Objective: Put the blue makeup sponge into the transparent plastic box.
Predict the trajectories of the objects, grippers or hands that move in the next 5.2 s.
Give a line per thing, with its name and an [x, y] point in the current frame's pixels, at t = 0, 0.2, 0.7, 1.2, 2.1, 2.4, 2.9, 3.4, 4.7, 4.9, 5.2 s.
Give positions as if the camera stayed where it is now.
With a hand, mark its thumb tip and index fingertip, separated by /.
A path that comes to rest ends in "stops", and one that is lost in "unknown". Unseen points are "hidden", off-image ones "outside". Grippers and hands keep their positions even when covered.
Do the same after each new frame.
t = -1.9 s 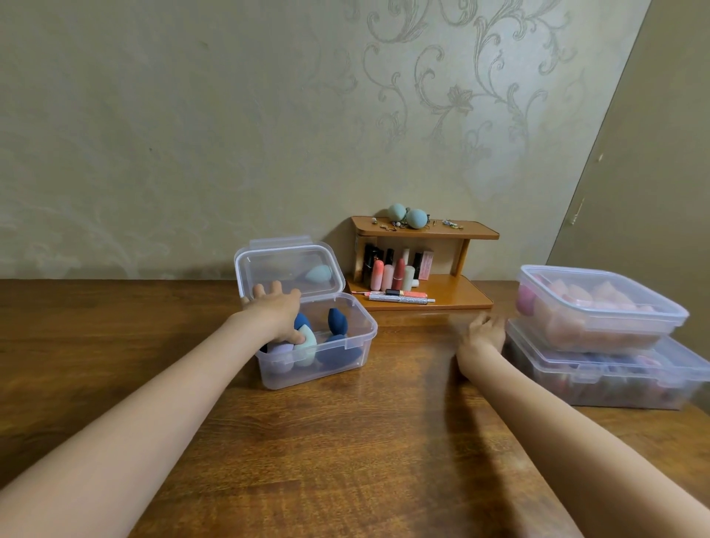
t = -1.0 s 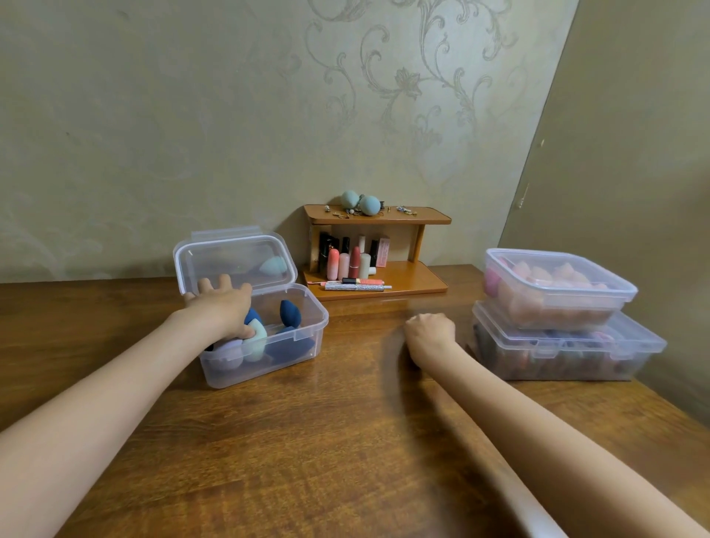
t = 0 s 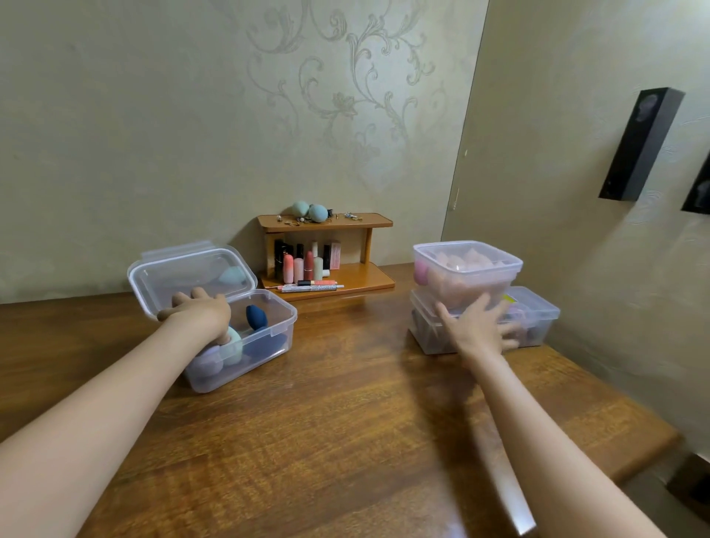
clear hinged box for blue sponges: [235, 339] [236, 340] [236, 342] [237, 341] [230, 334] [226, 335] [225, 334] [222, 338] [218, 342] stops
clear box of pink sponges: [465, 273] [438, 269] [348, 254] [336, 250] [400, 250] stops
large flat clear cosmetics case: [486, 321] [459, 315] [369, 293] [357, 290] [417, 290] stops
light blue makeup sponge: [318, 213] [318, 213] [318, 213] [318, 213] [318, 213] [319, 205] [236, 278] [218, 291] [194, 318] [207, 324] [197, 328]
left hand: [221, 332]/[211, 302] [222, 332]/[213, 302] [224, 332]/[213, 301] [224, 333]/[213, 303] [218, 326]/[203, 304] [216, 327]/[202, 306] [213, 327]/[214, 300] [203, 331]/[214, 320] [200, 336]/[200, 329] [200, 338]/[200, 331] [216, 334]/[222, 311]
right hand: [442, 300]/[490, 294] [414, 296]/[457, 295] [335, 281]/[371, 272] [309, 292]/[350, 271] [311, 233]/[306, 215] [310, 213]/[313, 205] [235, 287]/[241, 281] [218, 291]/[224, 296] [205, 327]/[223, 325] [215, 334]/[229, 329] [228, 330]/[227, 328]

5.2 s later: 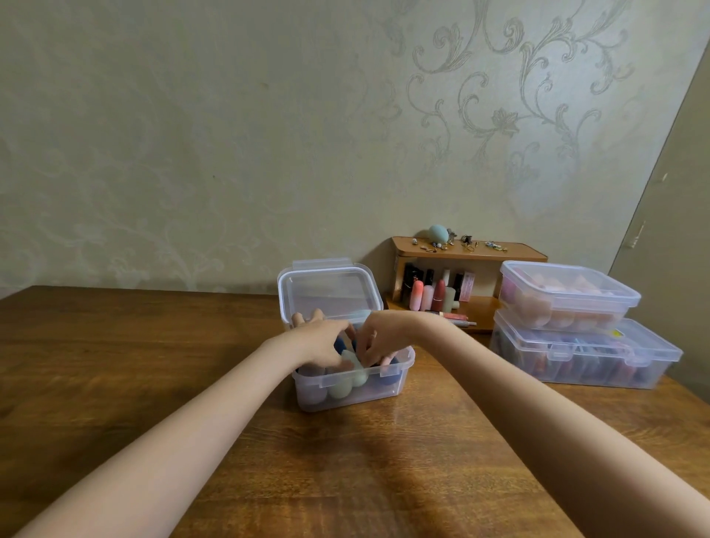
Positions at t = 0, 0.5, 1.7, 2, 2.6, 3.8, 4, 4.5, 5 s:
clear hinged box for blue sponges: [349, 368] [351, 370] [322, 361] [311, 355] [331, 358] [337, 361] [340, 356] stops
pale mint makeup sponge: [365, 315] [365, 315] [365, 315] [364, 313] [355, 329] [372, 362] stops
light blue-green makeup sponge: [438, 234] [438, 234] [438, 234] [438, 234] [438, 234] [438, 234] [438, 234] [423, 227] [401, 217]
left hand: [350, 360]/[354, 335] [333, 352]/[359, 343] [303, 351]/[342, 327] [295, 348]/[335, 323] [319, 346]/[348, 325] [328, 344]/[347, 336] [331, 342]/[348, 335] [350, 348]/[346, 340] [351, 346]/[346, 339]
right hand: [360, 357]/[357, 353] [369, 354]/[362, 337] [390, 305]/[373, 300] [356, 323]/[359, 305] [348, 325]/[361, 337] [349, 349]/[337, 344] [358, 346]/[350, 340] [425, 242]/[416, 235] [387, 223]/[385, 215]

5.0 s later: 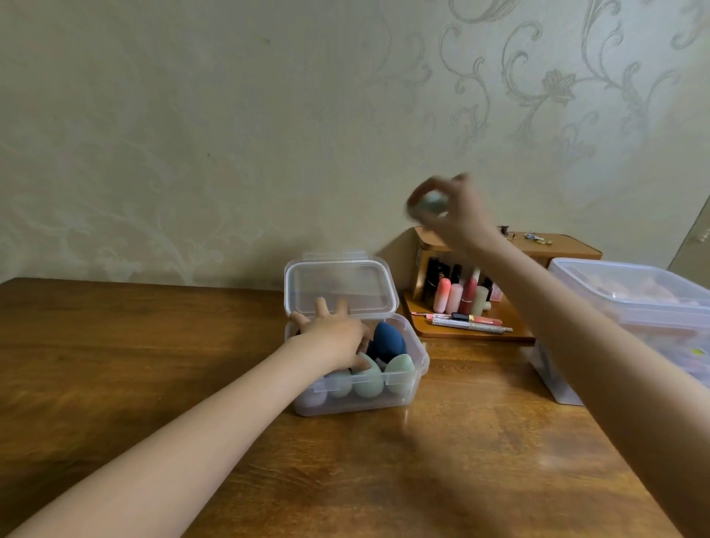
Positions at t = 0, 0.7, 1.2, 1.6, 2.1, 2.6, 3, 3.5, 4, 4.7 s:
clear hinged box for blue sponges: [356, 366] [354, 375] [358, 369] [343, 377] [341, 367] [340, 375] [340, 375] [332, 364] [334, 394] [334, 391]
light blue makeup sponge: [368, 378] [368, 378] [368, 378] [368, 378] [368, 378] [358, 395] [354, 385] stops
light blue-green makeup sponge: [433, 204] [321, 367] [318, 397] [292, 399] [292, 399] [292, 399] [292, 399] [292, 399] [292, 399] hidden
left hand: [368, 359]/[361, 349] [310, 367]/[318, 351] [301, 344]/[313, 325] [307, 368]/[308, 357] [291, 299]/[273, 288] [333, 360]/[324, 350] [314, 303]/[310, 300] [262, 247]/[277, 251] [310, 357]/[302, 362] [321, 413]/[308, 390]
right hand: [415, 211]/[412, 201] [328, 363]/[312, 361] [340, 415]/[343, 399] [326, 348]/[316, 356] [372, 288]/[383, 277] [344, 377]/[329, 349] [344, 327]/[344, 311] [379, 261]/[389, 261] [364, 353]/[378, 357] [371, 404]/[374, 371]

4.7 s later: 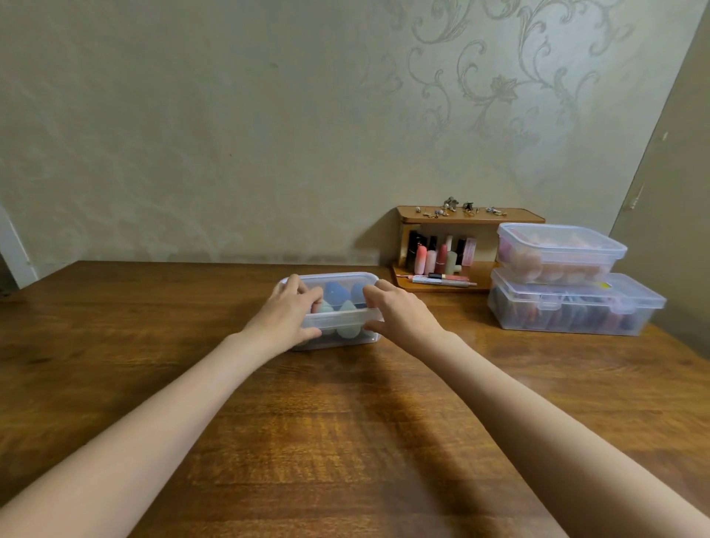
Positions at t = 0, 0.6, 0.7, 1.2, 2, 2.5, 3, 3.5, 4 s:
clear hinged box for blue sponges: [334, 312] [502, 180] [560, 180] [574, 215] [599, 225] [418, 218] [321, 205] [348, 193] [358, 193]
clear box of pink sponges: [556, 254] [556, 254] [556, 254] [566, 264] [582, 273] [414, 270] [323, 252] [348, 235] [358, 234]
large flat clear cosmetics case: [575, 304] [575, 304] [575, 304] [575, 304] [560, 313] [403, 308] [320, 287] [342, 267] [344, 265]
left hand: [326, 328]/[316, 311] [493, 194]/[477, 179] [534, 186]/[523, 170] [545, 211]/[527, 213] [503, 284]/[483, 271] [366, 279]/[343, 260] [296, 263]/[273, 249] [321, 245]/[306, 230] [332, 241]/[321, 232]
right hand: [360, 322]/[362, 301] [546, 192]/[554, 166] [598, 185]/[604, 161] [639, 229]/[622, 244] [647, 282]/[614, 292] [479, 272]/[463, 277] [360, 280]/[367, 259] [385, 260]/[384, 244] [383, 239]/[392, 247]

